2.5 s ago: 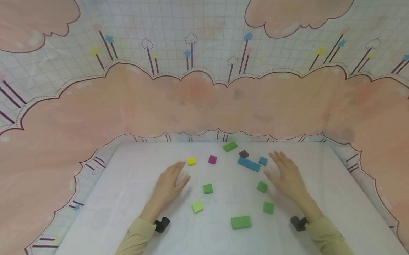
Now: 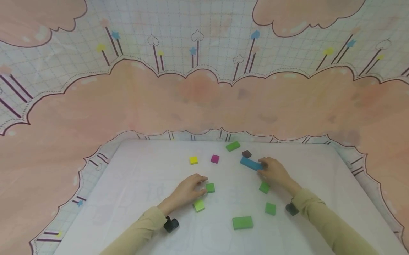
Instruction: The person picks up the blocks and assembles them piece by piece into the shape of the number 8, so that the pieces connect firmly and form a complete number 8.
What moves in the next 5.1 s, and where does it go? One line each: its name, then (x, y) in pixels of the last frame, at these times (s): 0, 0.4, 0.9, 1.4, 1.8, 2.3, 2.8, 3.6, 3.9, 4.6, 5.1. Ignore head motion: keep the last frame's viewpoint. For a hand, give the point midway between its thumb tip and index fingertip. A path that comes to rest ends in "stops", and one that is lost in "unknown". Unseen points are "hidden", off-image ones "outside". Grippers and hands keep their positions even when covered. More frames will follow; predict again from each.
long blue block: (252, 164) (252, 164) (251, 164) (251, 164) (251, 164) (250, 164) (246, 164) (240, 166) (237, 167) (233, 170) (232, 171)
green square block: (210, 188) (210, 188) (210, 187) (210, 188) (209, 188) (211, 186) (212, 184) (214, 181) stops
left hand: (203, 185) (203, 186) (204, 187) (204, 188) (204, 187) (205, 186) (207, 183) (209, 180) stops
right hand: (254, 166) (254, 166) (253, 166) (253, 166) (253, 166) (253, 165) (248, 165) (242, 167) (240, 168) (236, 170) (235, 171)

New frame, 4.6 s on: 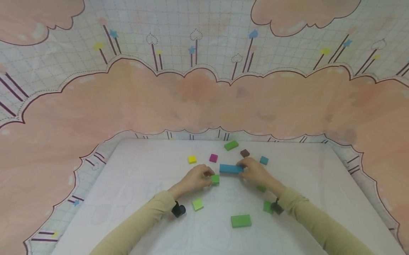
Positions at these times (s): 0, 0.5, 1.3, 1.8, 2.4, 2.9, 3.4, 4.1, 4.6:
right hand: (234, 169) (233, 170) (231, 173) (230, 173) (230, 174) (232, 172) (240, 169) (251, 173) (258, 179)

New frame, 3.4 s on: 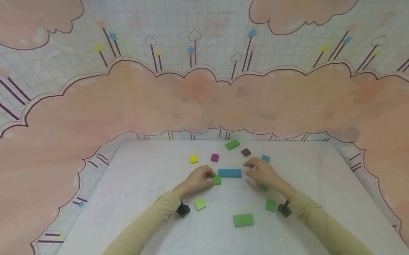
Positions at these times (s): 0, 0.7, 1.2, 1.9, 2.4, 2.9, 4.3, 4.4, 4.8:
green square block: (264, 187) (264, 187) (264, 187) (263, 184) (264, 184) (263, 185) (251, 180) (249, 179) (245, 180)
right hand: (241, 169) (253, 172) (259, 178) (261, 184) (261, 184) (262, 184) (248, 179) (247, 178) (243, 178)

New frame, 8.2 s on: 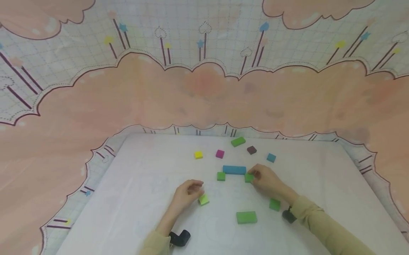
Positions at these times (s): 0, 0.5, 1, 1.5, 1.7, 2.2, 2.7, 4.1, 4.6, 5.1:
lime green square block: (204, 200) (204, 200) (204, 199) (204, 199) (204, 200) (204, 199) (203, 198) (216, 188) (221, 186) (223, 185)
left hand: (199, 187) (198, 196) (198, 199) (198, 200) (198, 200) (198, 200) (197, 200) (209, 189) (215, 186) (216, 186)

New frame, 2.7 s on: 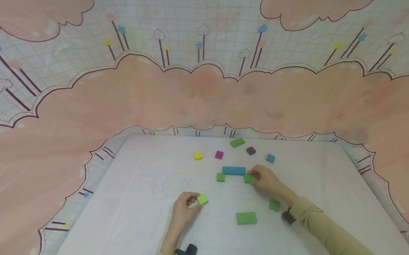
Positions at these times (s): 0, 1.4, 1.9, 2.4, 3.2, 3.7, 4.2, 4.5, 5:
lime green square block: (203, 199) (215, 189) (220, 186) stops
left hand: (196, 201) (209, 190) (214, 187) stops
right hand: (245, 177) (245, 177) (245, 177) (245, 178) (245, 177) (245, 177) (246, 177) (252, 175) (259, 178)

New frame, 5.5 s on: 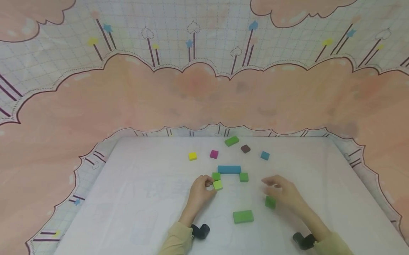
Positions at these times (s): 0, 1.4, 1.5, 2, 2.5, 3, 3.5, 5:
green square block: (270, 202) (271, 202) (271, 202) (271, 201) (270, 202) (269, 200) (267, 197) (256, 190)
right hand: (259, 183) (269, 200) (268, 200) (268, 202) (268, 202) (267, 199) (265, 195) (254, 188)

